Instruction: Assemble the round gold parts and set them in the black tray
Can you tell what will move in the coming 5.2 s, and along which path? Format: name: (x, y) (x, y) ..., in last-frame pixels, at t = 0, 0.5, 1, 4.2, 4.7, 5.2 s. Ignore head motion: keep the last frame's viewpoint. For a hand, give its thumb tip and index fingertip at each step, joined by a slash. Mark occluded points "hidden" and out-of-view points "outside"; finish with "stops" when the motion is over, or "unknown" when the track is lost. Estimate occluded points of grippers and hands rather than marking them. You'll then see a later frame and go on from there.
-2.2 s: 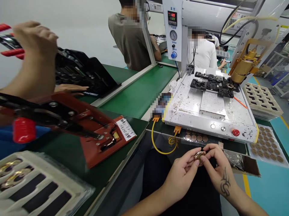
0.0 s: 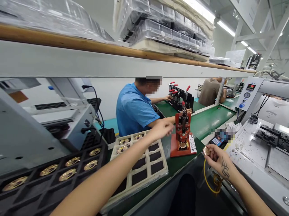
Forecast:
round gold watch case: (206, 151) (194, 142) hidden (183, 145) stops
round gold watch case: (182, 145) (183, 143) (159, 143) (27, 193) (27, 193) hidden
round gold watch case: (153, 139) (153, 139) hidden (139, 139) (180, 142) (278, 183)
left hand: (177, 122)/(175, 127) (189, 143)/(187, 142) (161, 146)/(162, 143) (143, 140)/(142, 138) (176, 141)/(176, 142) (264, 181)/(266, 186)
right hand: (204, 154)/(204, 147) (190, 145)/(191, 143) unknown

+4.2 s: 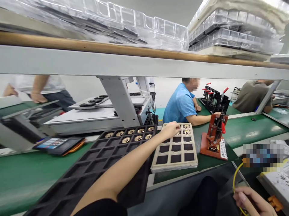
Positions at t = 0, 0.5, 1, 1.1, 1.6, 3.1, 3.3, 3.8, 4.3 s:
round gold watch case: (178, 128) (214, 141) outside outside hidden outside outside outside outside
left hand: (180, 130)/(180, 127) (210, 139)/(210, 140) outside outside outside outside outside outside outside

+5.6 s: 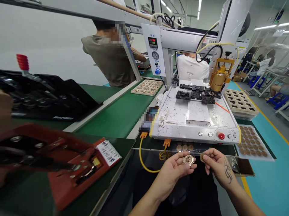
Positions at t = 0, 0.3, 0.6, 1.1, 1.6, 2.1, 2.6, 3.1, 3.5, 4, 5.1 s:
round gold watch case: (86, 174) (86, 174) (86, 174) (86, 174) (86, 174) (86, 174) (86, 174) (86, 174) (86, 174) (86, 174) (80, 176)
round gold watch case: (188, 160) (187, 163) (187, 165) (187, 167) (188, 169) (188, 169) (185, 167) (177, 165) (164, 167) (143, 151) (98, 158)
round bronze disc cover: (203, 157) (201, 161) (199, 166) (196, 166) (187, 169) (187, 169) (184, 167) (176, 166) (162, 169) (141, 152) (96, 159)
left hand: (192, 165)/(189, 155) (184, 160)/(188, 156) (184, 164)/(189, 156) (183, 167)/(188, 158) (184, 169)/(189, 159) (186, 170)/(192, 159) (186, 173)/(187, 157) (177, 169)/(176, 168) (150, 174)/(151, 174) outside unknown
right hand: (203, 155)/(203, 156) (202, 158)/(203, 162) (200, 162)/(203, 169) (197, 161)/(201, 169) (190, 165)/(194, 172) (190, 165)/(194, 172) (187, 169)/(185, 167) (177, 168)/(178, 160) (168, 171)/(157, 164) (141, 159)/(137, 148) (91, 166)/(99, 159)

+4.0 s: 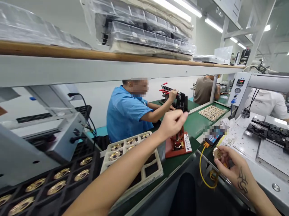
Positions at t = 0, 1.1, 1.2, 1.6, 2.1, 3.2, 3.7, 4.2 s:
round gold watch case: (177, 145) (177, 145) (177, 145) (160, 145) (154, 148) (166, 156) (184, 163) (188, 167)
round gold watch case: (217, 154) (186, 141) (187, 140) (180, 144) (178, 145) (171, 145) hidden hidden
round bronze disc cover: (217, 154) (186, 141) (187, 140) hidden hidden hidden hidden hidden
red toggle press handle: (179, 117) (175, 104) (175, 104) (175, 104) (175, 104) (176, 126) stops
right hand: (216, 158)/(215, 149) (184, 143)/(186, 141) (182, 142)/(184, 141) (177, 145)/(177, 142) (177, 149)/(175, 145) (180, 137)/(175, 132) (189, 158)/(185, 162) (193, 162)/(188, 167)

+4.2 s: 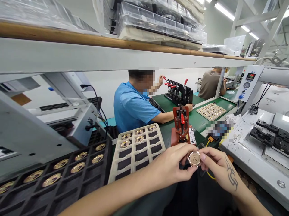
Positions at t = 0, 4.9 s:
round gold watch case: (194, 158) (16, 197)
beige tray with dark slots: (138, 155) (136, 142)
left hand: (192, 166)/(199, 155) (129, 150)/(129, 151)

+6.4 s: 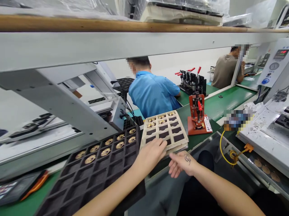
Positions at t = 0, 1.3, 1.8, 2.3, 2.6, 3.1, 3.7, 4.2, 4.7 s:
round gold watch case: (162, 122) (162, 122) (158, 123) (200, 123) outside outside hidden outside outside
left hand: (163, 149)/(164, 151) (173, 152)/(164, 153) (164, 121)/(161, 120) (193, 123)/(194, 125) (268, 149)/(273, 153) outside outside outside outside

